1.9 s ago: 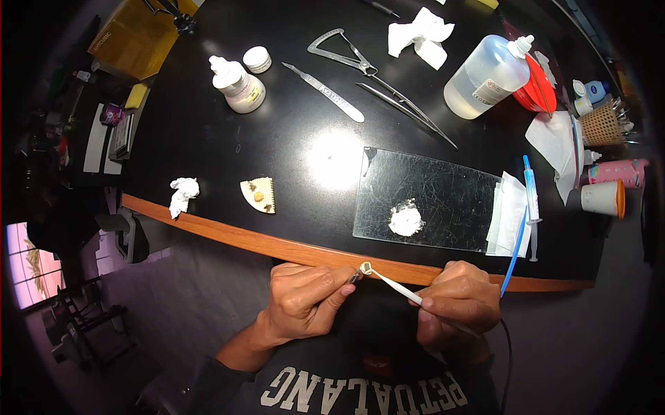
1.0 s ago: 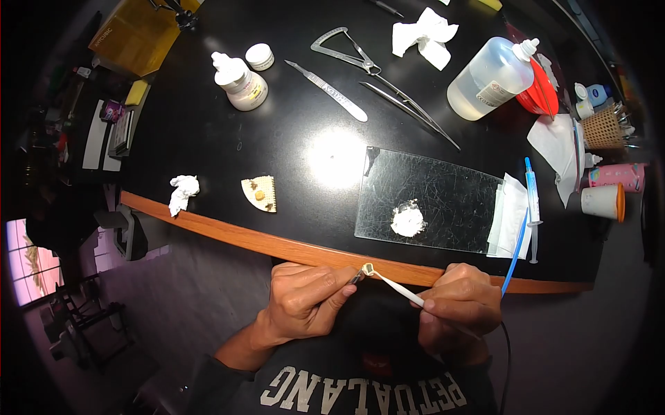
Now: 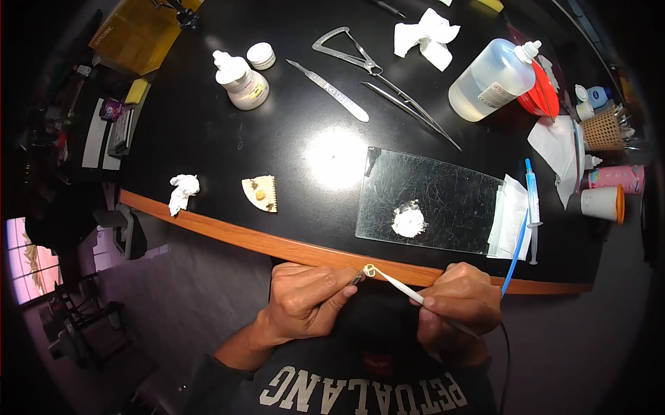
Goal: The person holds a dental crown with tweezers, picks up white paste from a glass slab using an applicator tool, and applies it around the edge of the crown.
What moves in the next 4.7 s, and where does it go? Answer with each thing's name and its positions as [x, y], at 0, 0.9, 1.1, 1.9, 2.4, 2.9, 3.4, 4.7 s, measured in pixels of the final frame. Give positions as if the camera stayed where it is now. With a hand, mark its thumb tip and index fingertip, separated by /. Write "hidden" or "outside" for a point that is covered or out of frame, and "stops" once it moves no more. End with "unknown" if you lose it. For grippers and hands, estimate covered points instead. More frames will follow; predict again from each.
white plastic applicator tool: [422, 301] [434, 273] [433, 273] [420, 300] [421, 298] stops
right hand: [418, 298]/[424, 301] [430, 276]/[435, 273] [430, 276]/[433, 274] [415, 299]/[421, 303] [419, 290]/[425, 302] [415, 296]/[422, 300] [420, 292]/[425, 301] [423, 294]/[428, 295]

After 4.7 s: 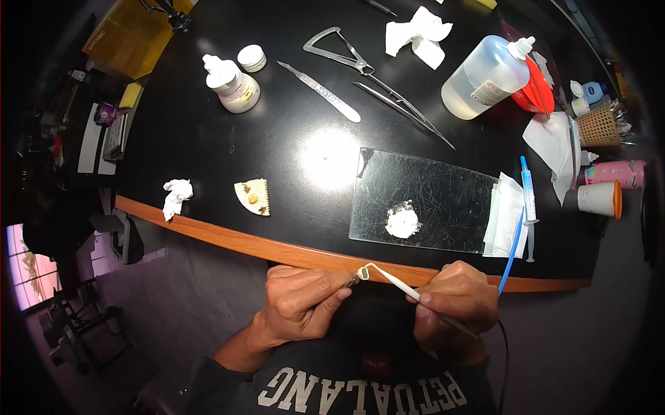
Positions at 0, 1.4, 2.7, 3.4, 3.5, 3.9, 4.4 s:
white plastic applicator tool: [419, 298] [419, 299] [415, 298] [417, 298] [417, 298] [443, 283] [447, 279]
small dental crown: [363, 274] [363, 274] [365, 271] [365, 271] [365, 272] [362, 272] [339, 281]
slim metal tweezers: [351, 283] [353, 282] [354, 281] [354, 281] [354, 281] [350, 284] [335, 294]
left hand: [350, 287]/[353, 273] [348, 286]/[353, 274] [344, 283]/[359, 263] [344, 284]/[358, 262] [344, 284]/[357, 263] [346, 284]/[354, 267] [331, 297]/[343, 299]
right hand: [419, 295]/[422, 297] [419, 296]/[425, 302] [412, 298]/[415, 299] [413, 297]/[417, 298] [414, 297]/[419, 298] [438, 294]/[450, 279] [447, 273]/[449, 273]

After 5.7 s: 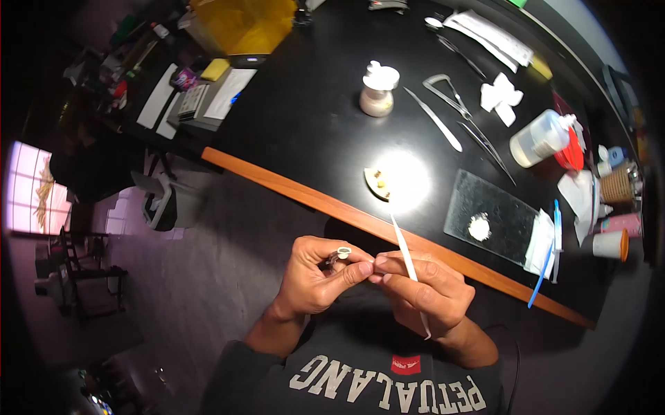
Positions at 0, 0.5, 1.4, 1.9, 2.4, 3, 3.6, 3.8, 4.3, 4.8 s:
white plastic applicator tool: [410, 270] [479, 278] [491, 283] [497, 275] [492, 285] [473, 288] [464, 296] [466, 296] [471, 290] [465, 290]
small dental crown: [344, 252] [415, 280] [397, 271] [404, 289] [404, 272] [414, 312] [419, 307] [420, 307] [425, 305] [425, 303]
slim metal tweezers: [328, 262] [397, 281] [399, 280] [410, 281] [409, 279] [406, 298] [410, 295] stops
small crumpled white tissue: hidden [433, 278] [448, 281] [473, 292] [459, 290] [450, 308] [441, 313] [443, 313] stops
left hand: [371, 264]/[375, 264] [435, 273]/[437, 267] [445, 283]/[453, 268] [458, 285]/[456, 279] [454, 284]/[450, 276] [411, 308]/[427, 285] [412, 301]/[427, 277] [415, 301]/[424, 281] stops
right hand: [378, 278]/[385, 275] [438, 284]/[457, 281] [453, 284]/[472, 289] [463, 288]/[479, 287] [457, 292]/[477, 294] [444, 306]/[466, 308] [437, 310]/[453, 311] [438, 309]/[456, 311] [445, 304]/[463, 308] [441, 304]/[459, 309]

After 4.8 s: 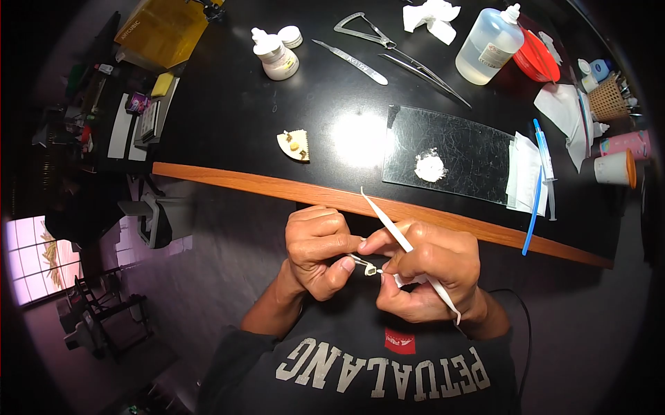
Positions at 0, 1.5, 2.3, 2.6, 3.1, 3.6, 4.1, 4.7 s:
white plastic applicator tool: [409, 250] [408, 250] [406, 250] [414, 248] [385, 177] [351, 108] [518, 157] [502, 154]
small dental crown: [370, 270] [370, 268] [370, 268] [369, 268] [362, 258] [311, 211] [327, 204] [377, 154]
slim metal tweezers: [355, 259] [354, 257] [355, 257] [354, 257] [344, 250] [295, 223] [321, 216] [365, 206]
small crumpled white tissue: [397, 278] [394, 277] [393, 277] [396, 276] [401, 248] [346, 123] [324, 128] [324, 128]
left hand: [354, 265]/[361, 245] [351, 264]/[360, 245] [352, 263]/[360, 245] [353, 263]/[361, 245] [345, 257]/[355, 238] [301, 223]/[298, 205] [330, 217]/[339, 200] [356, 212]/[390, 171]
right hand: [382, 270]/[402, 276] [377, 268]/[397, 276] [373, 269]/[395, 276] [376, 270]/[401, 276] [383, 241]/[400, 241] [322, 114]/[335, 114] [517, 179]/[499, 171] [499, 190]/[498, 148]

